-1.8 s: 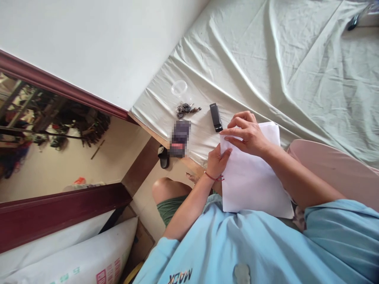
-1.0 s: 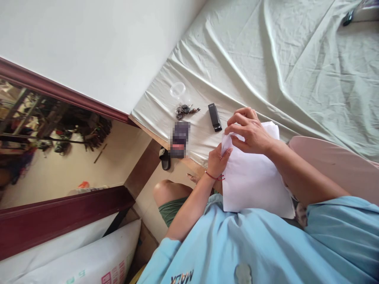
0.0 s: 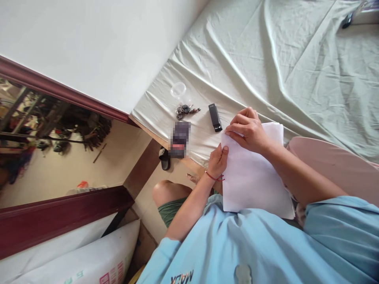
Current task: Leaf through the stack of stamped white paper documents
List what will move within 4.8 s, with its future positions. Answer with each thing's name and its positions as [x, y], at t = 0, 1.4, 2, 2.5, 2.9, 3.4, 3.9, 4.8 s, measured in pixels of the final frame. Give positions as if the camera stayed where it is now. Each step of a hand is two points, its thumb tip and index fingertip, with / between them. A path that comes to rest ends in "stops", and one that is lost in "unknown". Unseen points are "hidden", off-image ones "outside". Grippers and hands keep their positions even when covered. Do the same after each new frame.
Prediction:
stack of stamped white paper documents: [255, 171] [250, 166] [251, 171] [249, 168] [248, 167] [250, 165] [250, 159] [252, 158]
left hand: [228, 144]/[230, 146] [214, 137]/[216, 142] [215, 135]/[221, 136] [214, 137]/[220, 135] [211, 136]/[213, 138] [216, 131]/[212, 130] [214, 128]/[208, 125] [209, 135]/[221, 124]
right hand: [227, 130]/[225, 134] [256, 125]/[259, 128] [258, 121]/[262, 127] [257, 122]/[259, 126] [255, 123]/[260, 132] [261, 121]/[272, 128] [260, 116]/[271, 124] [261, 116]/[273, 123]

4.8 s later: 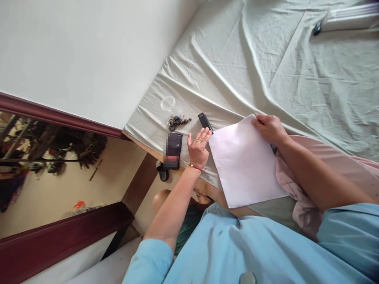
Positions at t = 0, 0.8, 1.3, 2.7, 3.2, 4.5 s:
stack of stamped white paper documents: [246, 163] [245, 156] [233, 144] [242, 143] [241, 144] [239, 147]
left hand: [202, 144]/[214, 132] [203, 154]/[215, 153] [208, 151]/[205, 161] [206, 155]/[209, 153] [204, 154]/[209, 153] [208, 155]/[205, 153]
right hand: [250, 122]/[262, 128] [253, 115]/[256, 119] [250, 120]/[252, 119] [255, 123]/[255, 120] [254, 123]/[253, 121] [253, 127]/[250, 123]

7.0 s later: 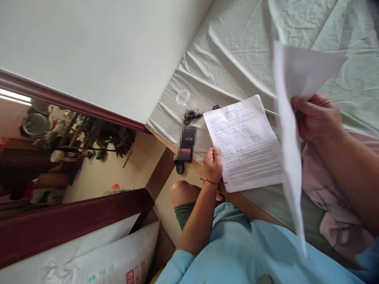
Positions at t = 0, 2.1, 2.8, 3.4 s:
stack of stamped white paper documents: [244, 145] [216, 121] [257, 136] [247, 134]
left hand: [218, 146]/[219, 156] [191, 138]/[195, 142] [224, 143]/[223, 146] [225, 143]/[226, 143]
right hand: [286, 103]/[289, 97] [266, 120]/[265, 120] [270, 117]/[268, 114] [267, 116]/[269, 116]

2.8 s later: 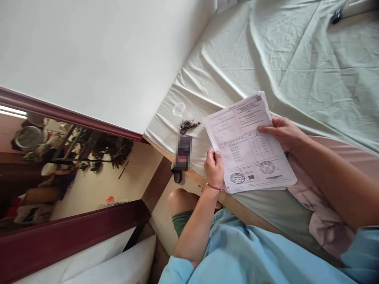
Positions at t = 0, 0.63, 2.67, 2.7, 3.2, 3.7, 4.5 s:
stack of stamped white paper documents: [247, 144] [238, 142] [244, 140] [244, 141] [247, 136] [247, 133] [244, 135]
left hand: [218, 150]/[217, 154] [218, 151]/[220, 150] [214, 154]/[215, 155] [214, 154]/[214, 155] [210, 153]/[212, 152] [209, 154]/[202, 146] [214, 154]/[213, 161]
right hand: [255, 127]/[254, 124] [253, 126]/[256, 125] [264, 123]/[267, 123] [263, 123]/[267, 123] [264, 124]/[266, 125] [262, 122]/[265, 119] [260, 125]/[264, 125]

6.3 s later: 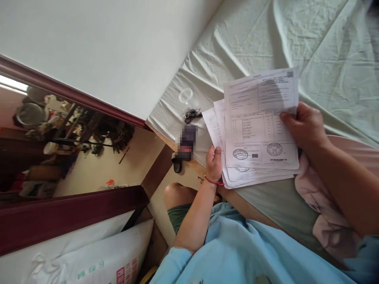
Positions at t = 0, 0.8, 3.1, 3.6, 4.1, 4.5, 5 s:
stack of stamped white paper documents: [259, 129] [256, 130] [261, 133] [252, 136] [248, 141] [254, 137] [247, 157]
left hand: [220, 146]/[223, 145] [219, 146]/[223, 146] [223, 147]/[223, 153] [220, 146]/[223, 146] [218, 147]/[217, 145] [222, 146]/[224, 140] [221, 136]/[221, 142]
right hand: [283, 117]/[283, 117] [277, 120]/[274, 118] [286, 109]/[291, 115] [275, 118]/[280, 124] [267, 122]/[273, 111] [268, 125]/[265, 127] [275, 115]/[270, 105]

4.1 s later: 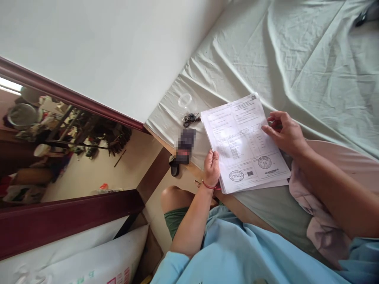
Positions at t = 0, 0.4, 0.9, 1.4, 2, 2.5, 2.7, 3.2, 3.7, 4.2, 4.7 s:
stack of stamped white paper documents: [244, 144] [249, 141] [243, 160] [252, 171] [256, 179] [253, 183] [254, 179] [255, 168] [256, 165] [258, 163] [259, 163]
left hand: [215, 150]/[214, 148] [219, 149]/[221, 143] [218, 139]/[218, 145] [233, 145]/[229, 150] [238, 141]/[235, 148] [231, 144]/[230, 152] [228, 144]/[225, 151] [223, 139]/[223, 144] unknown
right hand: [262, 127]/[267, 116] [262, 130]/[260, 131] [268, 120]/[264, 110] [263, 125]/[258, 131] [256, 131]/[245, 127] [250, 135]/[249, 141] [244, 132]/[244, 138] [240, 125]/[240, 129] [239, 123]/[238, 128] [236, 121]/[232, 122] [232, 130]/[215, 128]

